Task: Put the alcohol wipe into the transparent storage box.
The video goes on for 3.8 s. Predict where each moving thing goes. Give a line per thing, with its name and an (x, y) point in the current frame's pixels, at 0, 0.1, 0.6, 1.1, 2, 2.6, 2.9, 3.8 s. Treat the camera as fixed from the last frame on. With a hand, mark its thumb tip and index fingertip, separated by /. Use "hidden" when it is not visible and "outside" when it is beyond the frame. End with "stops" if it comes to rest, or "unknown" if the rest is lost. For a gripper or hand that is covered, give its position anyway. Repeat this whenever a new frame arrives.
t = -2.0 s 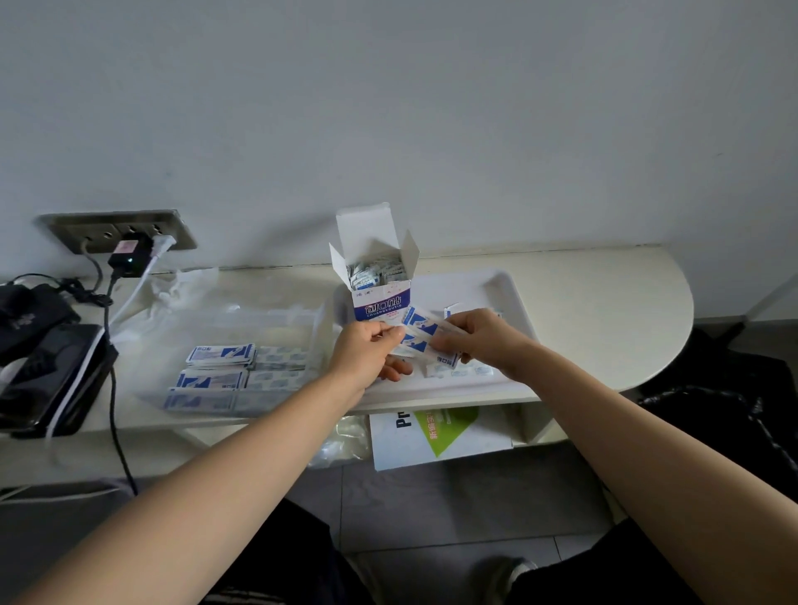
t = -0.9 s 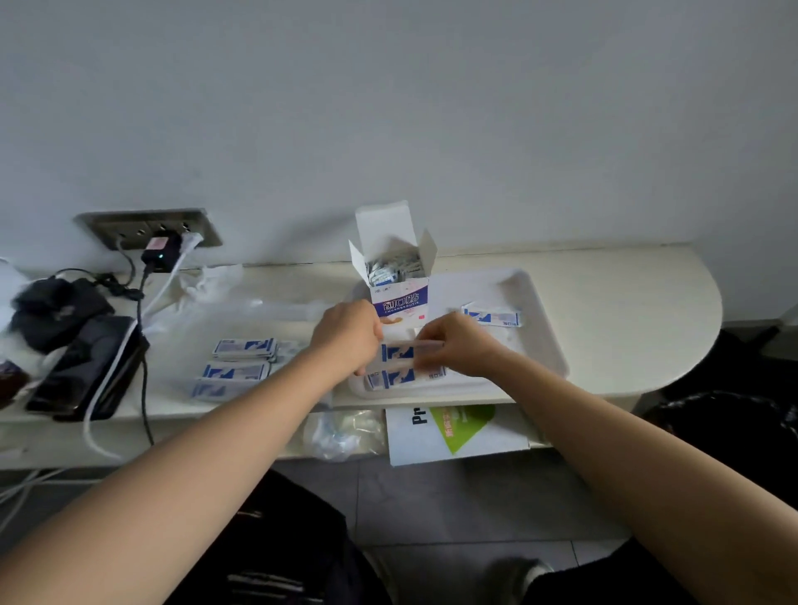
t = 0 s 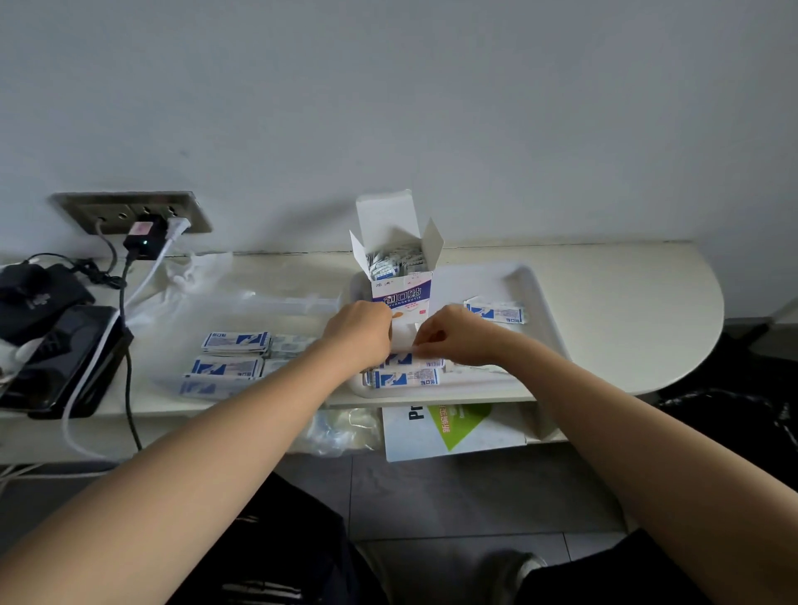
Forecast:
stack of blue and white wipe packets: (404, 369) (404, 374) (403, 373) (403, 357) (412, 342) (347, 321) (295, 325) (228, 347)
left hand: (373, 332)/(383, 332) (378, 339)/(386, 336) (376, 374)/(382, 358) (380, 349)/(386, 338) (389, 338)/(392, 335) (315, 310)/(320, 317) (262, 327)/(281, 318) (159, 347)/(153, 354)
right hand: (415, 350)/(414, 352) (416, 367)/(411, 361) (411, 376)/(408, 353) (418, 360)/(416, 346) (431, 348)/(431, 346) (367, 326)/(363, 343) (322, 327)/(310, 331) (260, 339)/(247, 337)

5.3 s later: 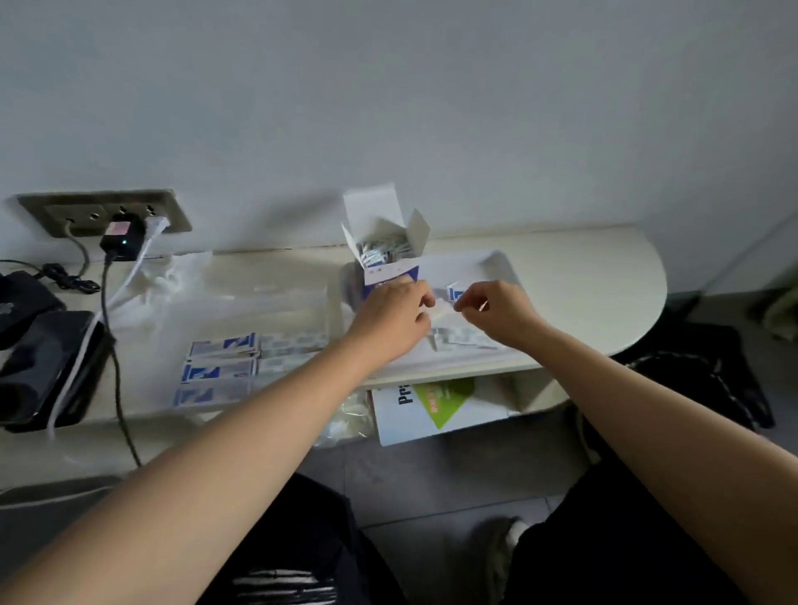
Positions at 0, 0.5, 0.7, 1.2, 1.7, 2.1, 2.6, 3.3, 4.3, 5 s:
small stack of blue and white wipe packets: hidden (442, 309) (442, 307) (430, 305) (441, 311) (448, 316) (437, 291) (347, 291) (216, 341) (218, 346)
left hand: (420, 309)/(429, 300) (424, 309)/(428, 304) (424, 305)/(425, 309) (409, 302)/(424, 306) (441, 316)/(442, 308) (447, 324)/(454, 317) (425, 314)/(436, 320) (318, 281)/(334, 290) (160, 341)/(151, 336) (164, 297)/(159, 284)
right hand: (467, 310)/(457, 312) (475, 325)/(466, 319) (478, 302)/(471, 280) (482, 285)/(473, 283) (451, 306)/(457, 307) (456, 311)/(454, 307) (435, 296)/(431, 298) (363, 278)/(362, 278) (249, 338)/(244, 336) (255, 293)/(243, 298)

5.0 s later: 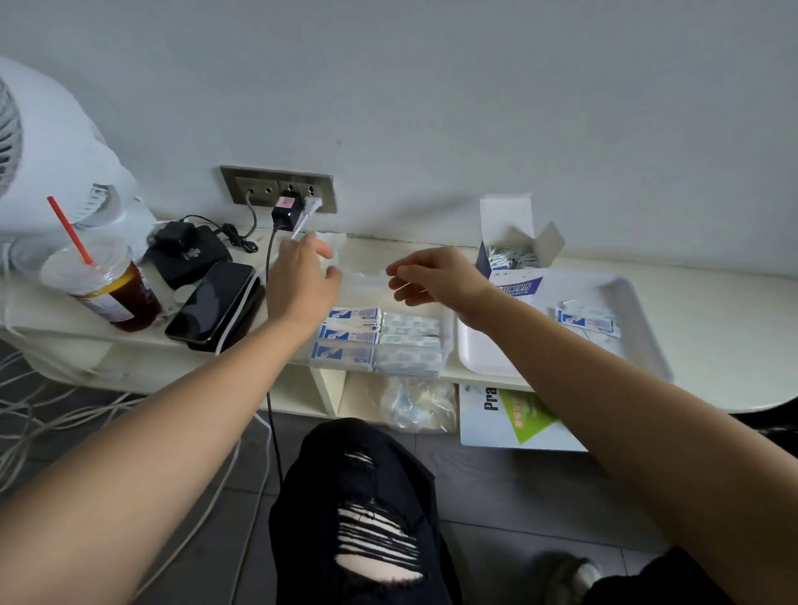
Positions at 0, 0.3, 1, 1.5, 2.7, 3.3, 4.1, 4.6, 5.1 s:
blue and white wipe packet: (586, 322) (586, 322) (587, 323) (580, 305) (481, 303) (355, 326) (354, 315) stops
left hand: (330, 263)/(327, 252) (504, 292)/(515, 289) (561, 320)/(567, 304) (561, 307)/(562, 312) (465, 289)/(462, 295) (315, 291)/(306, 280) (464, 271)/(469, 265) (564, 357)/(558, 329) (567, 365)/(559, 343)
right hand: (404, 274)/(393, 276) (555, 298)/(544, 305) (594, 334)/(594, 314) (599, 308)/(605, 325) (506, 302)/(505, 302) (378, 328)/(379, 323) (512, 288)/(504, 298) (581, 366)/(579, 335) (578, 369)/(580, 345)

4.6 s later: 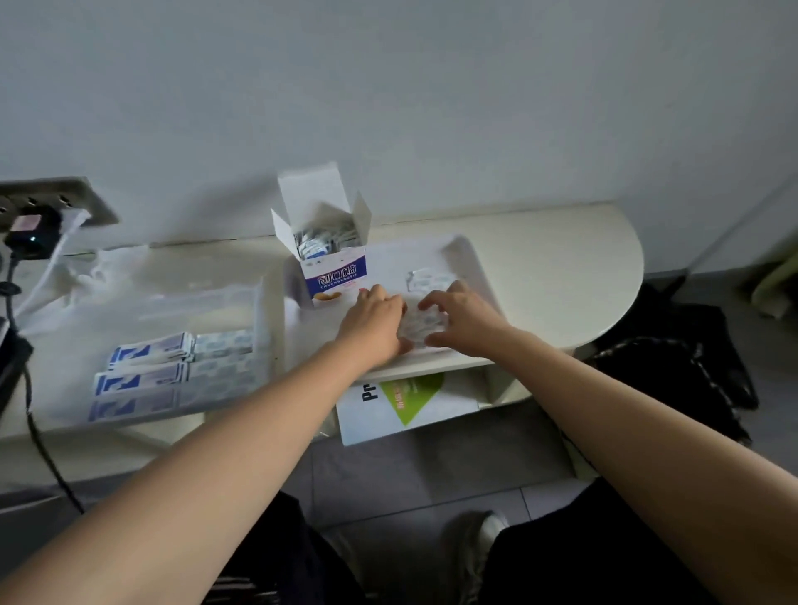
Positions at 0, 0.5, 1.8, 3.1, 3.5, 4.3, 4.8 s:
stack of pale patterned wipe packets: (421, 326) (421, 329) (415, 320) (405, 323) (398, 328) (395, 323) (384, 310)
pale patterned wipe packet: (431, 282) (431, 282) (431, 282) (415, 281) (403, 323) (395, 323) (384, 310)
left hand: (408, 335)/(401, 305) (414, 342)/(406, 320) (400, 320)/(399, 314) (385, 316)/(385, 313) (387, 330)/(381, 311) (380, 327)/(379, 320) (368, 310)/(366, 310)
right hand: (426, 341)/(422, 307) (422, 345)/(424, 318) (437, 317)/(429, 315) (430, 282)/(428, 283) (415, 312)/(397, 313) (420, 319)/(406, 317) (404, 308)/(396, 312)

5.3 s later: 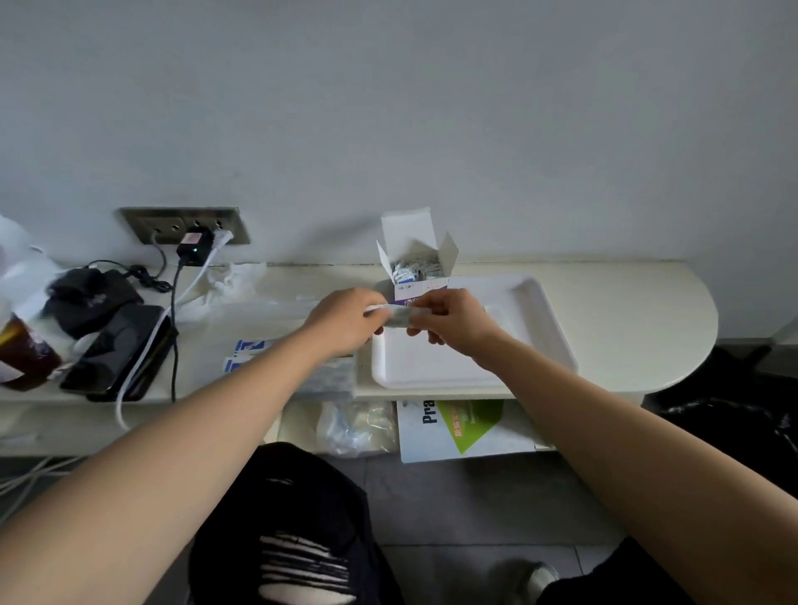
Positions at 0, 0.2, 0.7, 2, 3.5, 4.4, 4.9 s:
open blue and white carton: (416, 272) (416, 272) (416, 272) (416, 272) (442, 285) (437, 286) (431, 284)
stack of pale patterned wipe packets: (395, 313) (357, 308) (317, 339) hidden (322, 344) stops
pale patterned wipe packet: (395, 313) (357, 308) (316, 339) hidden hidden hidden hidden
bunch of blue and white wipe packets: hidden hidden hidden hidden (435, 276) (443, 265) (442, 259)
left hand: (385, 310)/(389, 321) (355, 304)/(360, 306) (309, 330)/(310, 337) (396, 290)/(396, 286) (443, 288)/(437, 286) (434, 289)/(430, 285) (436, 288)/(425, 279)
right hand: (409, 316)/(408, 314) (376, 313)/(375, 316) (360, 322)/(353, 314) (440, 319)/(436, 322) (454, 296)/(466, 288) (464, 270)/(467, 276) (469, 259)/(461, 263)

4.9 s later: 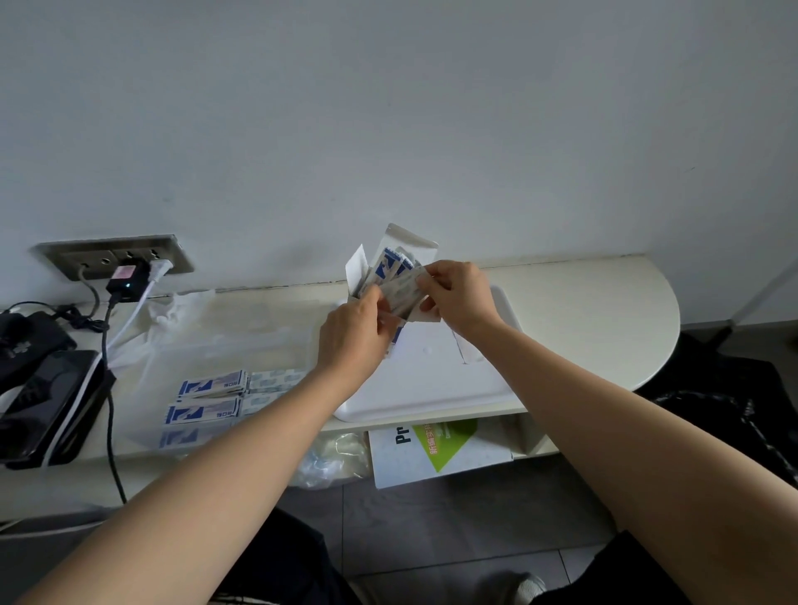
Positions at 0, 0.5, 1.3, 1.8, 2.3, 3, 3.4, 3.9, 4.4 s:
open blue and white carton: (388, 307) (381, 307) (367, 302) stops
bunch of blue and white wipe packets: (398, 278) (407, 252) (451, 323) (424, 324) (416, 347) (423, 352) (401, 343) (402, 358) (401, 355)
pale patterned wipe packet: hidden hidden hidden hidden hidden hidden (432, 361) (428, 380) (428, 380)
left hand: (394, 310)/(381, 301) (383, 306)/(366, 305) (409, 310)/(407, 299) (423, 325)/(417, 339) (415, 336)/(424, 339) (441, 361)/(433, 348) (411, 350)/(409, 344) (414, 353)/(420, 359) (398, 360)/(405, 355)
right hand: (426, 277)/(418, 281) (445, 256)/(434, 258) (486, 330)/(474, 328) (479, 332)/(470, 338) (495, 304)/(490, 291) (436, 340)/(436, 345) (443, 342)/(444, 349) (410, 348)/(417, 357) (425, 357)/(418, 354)

